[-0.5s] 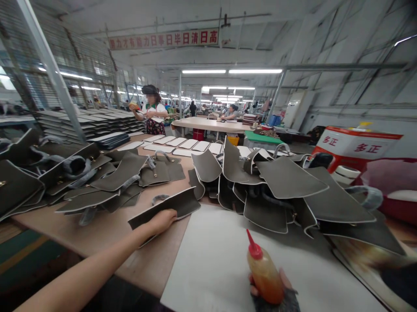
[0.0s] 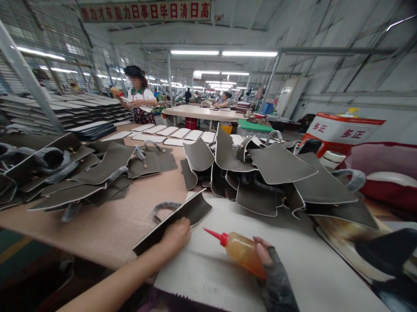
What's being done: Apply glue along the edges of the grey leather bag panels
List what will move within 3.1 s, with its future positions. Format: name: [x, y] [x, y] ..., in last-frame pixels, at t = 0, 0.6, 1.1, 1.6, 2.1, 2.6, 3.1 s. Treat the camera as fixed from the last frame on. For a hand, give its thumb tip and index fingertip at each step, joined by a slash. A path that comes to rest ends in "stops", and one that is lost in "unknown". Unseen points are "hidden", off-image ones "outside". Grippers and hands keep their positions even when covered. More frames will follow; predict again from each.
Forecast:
glue bottle with red nozzle: [244, 252] [248, 232] [236, 227] [229, 222] [227, 228] [219, 242] [207, 259]
left hand: [188, 228]/[188, 231] [194, 229]/[193, 225] stops
right hand: [261, 244]/[259, 237] [262, 229]/[260, 224] [244, 223]/[248, 220] [233, 220]/[238, 214] [232, 225]/[236, 220] [225, 237]/[229, 233] [215, 252]/[218, 248]

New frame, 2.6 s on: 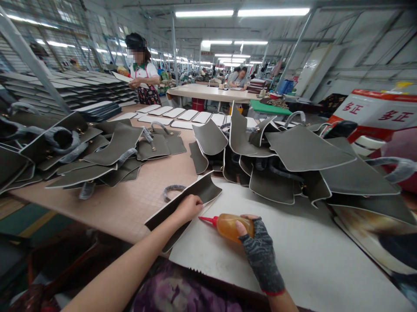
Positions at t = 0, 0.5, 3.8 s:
glue bottle with red nozzle: [233, 228] [221, 243] [254, 233]
grey leather bag panel with handle: [185, 204] [184, 205] [276, 133]
grey leather bag panel with handle: [153, 146] [153, 146] [129, 211]
left hand: [202, 206]/[203, 208] [202, 207]/[203, 208] [138, 157]/[143, 158]
right hand: [240, 223]/[244, 219] [230, 237]/[233, 233] [261, 225]/[246, 224]

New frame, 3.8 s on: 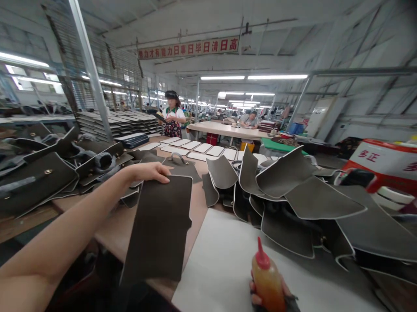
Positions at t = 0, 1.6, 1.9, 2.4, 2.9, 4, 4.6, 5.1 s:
glue bottle with red nozzle: [268, 283] [268, 280] [267, 280] [269, 281] [268, 280] [262, 265] [245, 237] [249, 237]
grey leather bag panel with handle: [160, 227] [180, 239] [182, 238] [173, 250] [186, 234] [192, 248] stops
left hand: [170, 184]/[171, 184] [174, 284]/[172, 301] [193, 284]/[185, 288] [181, 228]/[180, 229] [191, 233]/[194, 230] [211, 237]/[213, 227] [210, 229]/[213, 230] [212, 223]/[211, 225]
right hand: [275, 273]/[258, 269] [277, 273]/[262, 267] [277, 274]/[263, 268] [278, 275]/[264, 269] [278, 274]/[264, 268] [278, 261]/[274, 257] [251, 232]/[256, 230] [255, 231]/[260, 230]

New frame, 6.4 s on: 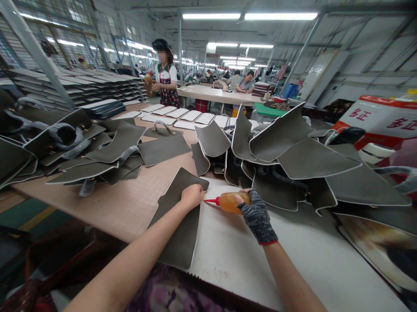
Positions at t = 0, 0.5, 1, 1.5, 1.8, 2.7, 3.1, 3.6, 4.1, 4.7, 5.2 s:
glue bottle with red nozzle: [233, 203] [233, 218] [236, 237] [240, 243] [247, 228] [236, 230] [248, 238] [259, 232] stops
grey leather bag panel with handle: [180, 218] [179, 218] [179, 218] [179, 218] [179, 217] [179, 218] [180, 218] [177, 216] [170, 215] [173, 217] [161, 207]
left hand: [201, 192]/[202, 194] [203, 192]/[202, 194] [203, 192]/[203, 194] [203, 192]/[202, 195] [203, 192]/[202, 194] [204, 192]/[203, 194] [204, 191]/[203, 195] [199, 205]/[206, 198] [174, 199]/[159, 182] [173, 203]/[160, 194] [170, 179]/[167, 180]
right hand: [237, 196]/[241, 193] [239, 210]/[243, 208] [242, 227]/[245, 225] [248, 232]/[249, 232] [258, 218]/[257, 220] [243, 220]/[246, 219] [258, 226]/[254, 228] [270, 230]/[256, 222] [268, 227]/[254, 221] [265, 227]/[254, 222] [265, 227]/[255, 224]

